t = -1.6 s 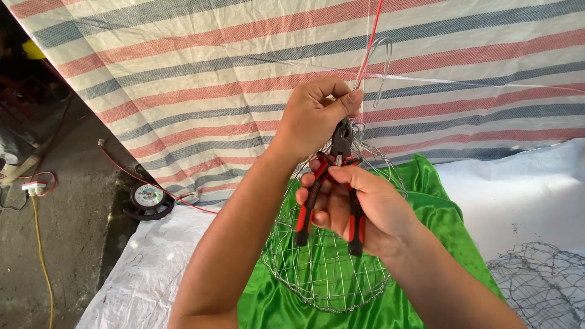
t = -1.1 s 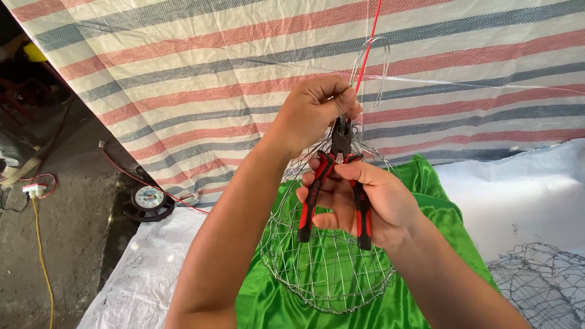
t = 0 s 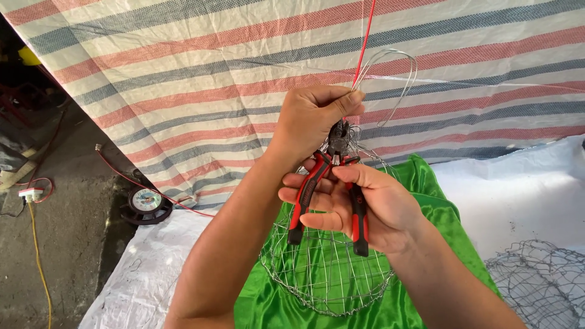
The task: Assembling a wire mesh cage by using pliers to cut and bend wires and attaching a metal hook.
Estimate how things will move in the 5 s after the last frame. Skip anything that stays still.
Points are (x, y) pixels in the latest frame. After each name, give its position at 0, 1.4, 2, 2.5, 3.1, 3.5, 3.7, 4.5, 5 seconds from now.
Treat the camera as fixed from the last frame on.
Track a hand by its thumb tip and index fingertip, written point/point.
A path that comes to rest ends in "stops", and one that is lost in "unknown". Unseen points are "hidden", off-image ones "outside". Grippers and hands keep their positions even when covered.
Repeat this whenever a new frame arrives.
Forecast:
red and black pliers: (334, 172) (334, 179) (329, 183) (335, 185) (334, 186) (379, 203) (415, 171) (462, 232) (465, 272)
left hand: (360, 96)/(362, 98) (366, 97)/(368, 107) (359, 101)/(365, 104) (363, 106)/(368, 110) (361, 107)/(367, 115) (347, 95)/(356, 96) (352, 97)/(360, 94) (323, 105)/(330, 113) (329, 141)/(320, 110)
right hand: (335, 172)/(297, 172) (330, 179)/(299, 174) (317, 179)/(308, 180) (328, 178)/(313, 178) (318, 179)/(318, 188) (364, 217)/(340, 195) (401, 190)/(385, 158) (445, 234)/(434, 206) (450, 272)/(443, 244)

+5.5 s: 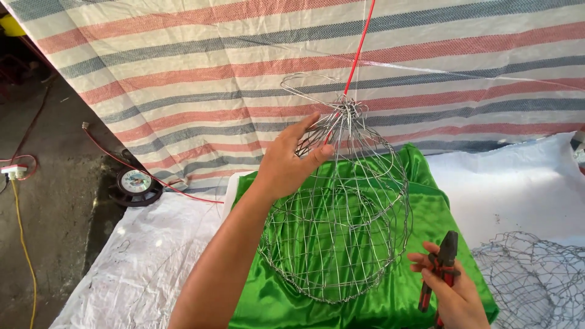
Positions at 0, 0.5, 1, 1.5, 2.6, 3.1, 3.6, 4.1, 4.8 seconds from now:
red and black pliers: (441, 272) (445, 277) (451, 279) (462, 260) (443, 271) (435, 276) (439, 283) (419, 285) (410, 237)
wire mesh cage with hook: (335, 210) (331, 213) (336, 204) (342, 198) (339, 189) (341, 189) stops
left hand: (330, 145)/(318, 112) (302, 54)/(307, 41) outside outside (302, 72)/(308, 64) (352, 68)/(352, 64) (337, 83)/(321, 59) (323, 213)/(286, 172) (370, 244)/(346, 210)
right hand: (428, 272)/(425, 248) (431, 279)/(427, 254) (436, 281)/(433, 258) (445, 266)/(439, 239) (431, 280)/(423, 253) (422, 283)/(416, 257) (428, 286)/(420, 263) (408, 293)/(404, 264) (409, 252)/(412, 218)

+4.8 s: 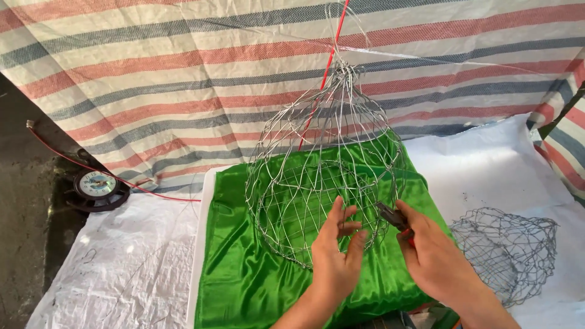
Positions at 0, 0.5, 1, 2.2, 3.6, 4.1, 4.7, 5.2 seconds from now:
red and black pliers: (399, 222) (397, 223) (385, 211) (380, 208) (381, 207) (383, 209) (427, 260) (419, 269)
wire mesh cage with hook: (325, 174) (325, 173) (325, 175) (323, 175) (324, 176) (327, 174) (335, 180) (341, 174)
left hand: (362, 233)/(336, 199) (364, 214)/(364, 211) (371, 217)/(363, 223) (369, 216)/(362, 224) (378, 214)/(367, 226) (374, 215)/(364, 221) (313, 221)/(293, 205) (302, 146)/(295, 129)
right hand: (399, 236)/(399, 202) (394, 235)/(393, 208) (389, 226)/(388, 206) (374, 222)/(378, 216) (380, 225)/(383, 206) (383, 224)/(384, 197) (416, 262)/(416, 243) (411, 268)/(409, 254)

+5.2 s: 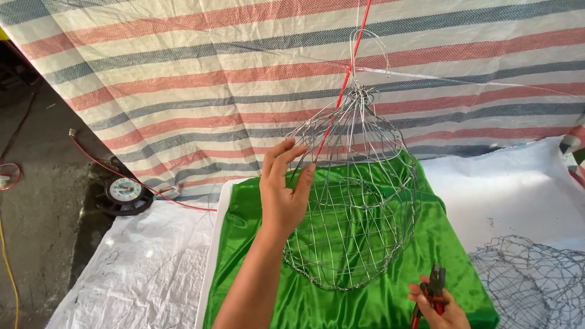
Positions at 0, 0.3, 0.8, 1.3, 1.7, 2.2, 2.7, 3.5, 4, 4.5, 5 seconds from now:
red and black pliers: (432, 297) (427, 295) (421, 293) (425, 295) (427, 292) (427, 254) (423, 259) stops
wire mesh cage with hook: (347, 194) (348, 191) (344, 189) (345, 192) (344, 192) (346, 193) (346, 189) (344, 192) (348, 193) (347, 198) (331, 194)
left hand: (310, 165)/(304, 148) (318, 167)/(318, 162) (316, 154)/(320, 160) (309, 167)/(312, 156) (285, 203)/(281, 200) (325, 165)/(322, 149) (314, 160)/(317, 148) (319, 154)/(315, 165) (305, 164)/(298, 138) (317, 176)/(304, 147) (285, 163)/(278, 143)
right hand: (424, 294)/(422, 280) (420, 295)/(418, 280) (412, 296)/(412, 282) (415, 296)/(414, 284) (417, 292)/(417, 279) (418, 260)/(434, 243) (413, 266)/(431, 247) stops

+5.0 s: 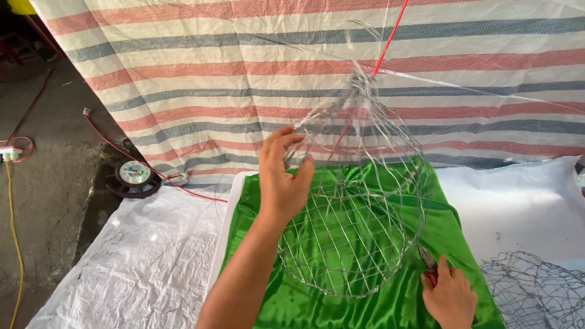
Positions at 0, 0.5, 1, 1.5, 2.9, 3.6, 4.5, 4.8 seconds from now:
red and black pliers: (431, 268) (430, 268) (436, 266) (424, 264) (407, 285) (358, 247) (361, 247) (358, 240)
wire mesh cage with hook: (351, 194) (323, 193) (325, 189) (325, 189) (325, 189) (326, 190) (330, 196) (329, 197)
left hand: (309, 159)/(303, 138) (310, 172)/(302, 161) (277, 238)/(254, 216) (314, 254)/(286, 234) (317, 229)/(320, 228) (318, 221)/(321, 213) (334, 229)/(335, 226) (333, 230)/(336, 228)
right hand: (423, 273)/(443, 255) (422, 273)/(441, 256) (426, 271)/(446, 254) (415, 270)/(429, 251) (407, 302)/(395, 284) (357, 266)/(346, 230) (361, 268)/(366, 231) (356, 260)/(355, 262)

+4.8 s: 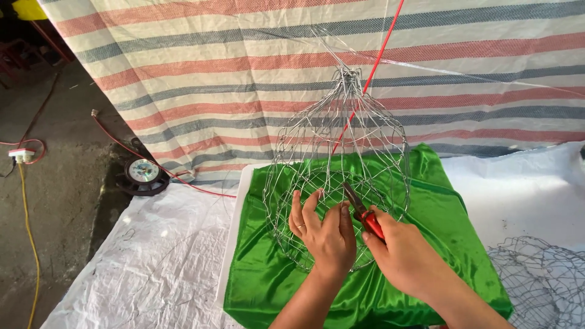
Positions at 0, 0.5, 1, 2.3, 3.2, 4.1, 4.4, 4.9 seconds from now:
red and black pliers: (366, 217) (361, 214) (359, 219) (360, 231) (356, 230) (382, 265) (417, 307) (391, 296)
left hand: (341, 206)/(345, 206) (341, 207)/(344, 205) (368, 241)/(358, 212) (386, 263)/(380, 244) (391, 263)/(385, 259) (333, 247)/(324, 231) (335, 257)/(323, 241) (330, 242)/(336, 243)
right hand: (364, 235)/(364, 238) (362, 233)/(363, 215) (362, 243)/(372, 186) (362, 284)/(351, 248) (370, 277)/(351, 245) (378, 294)/(371, 257) (409, 326)/(382, 299) (382, 300)/(375, 282)

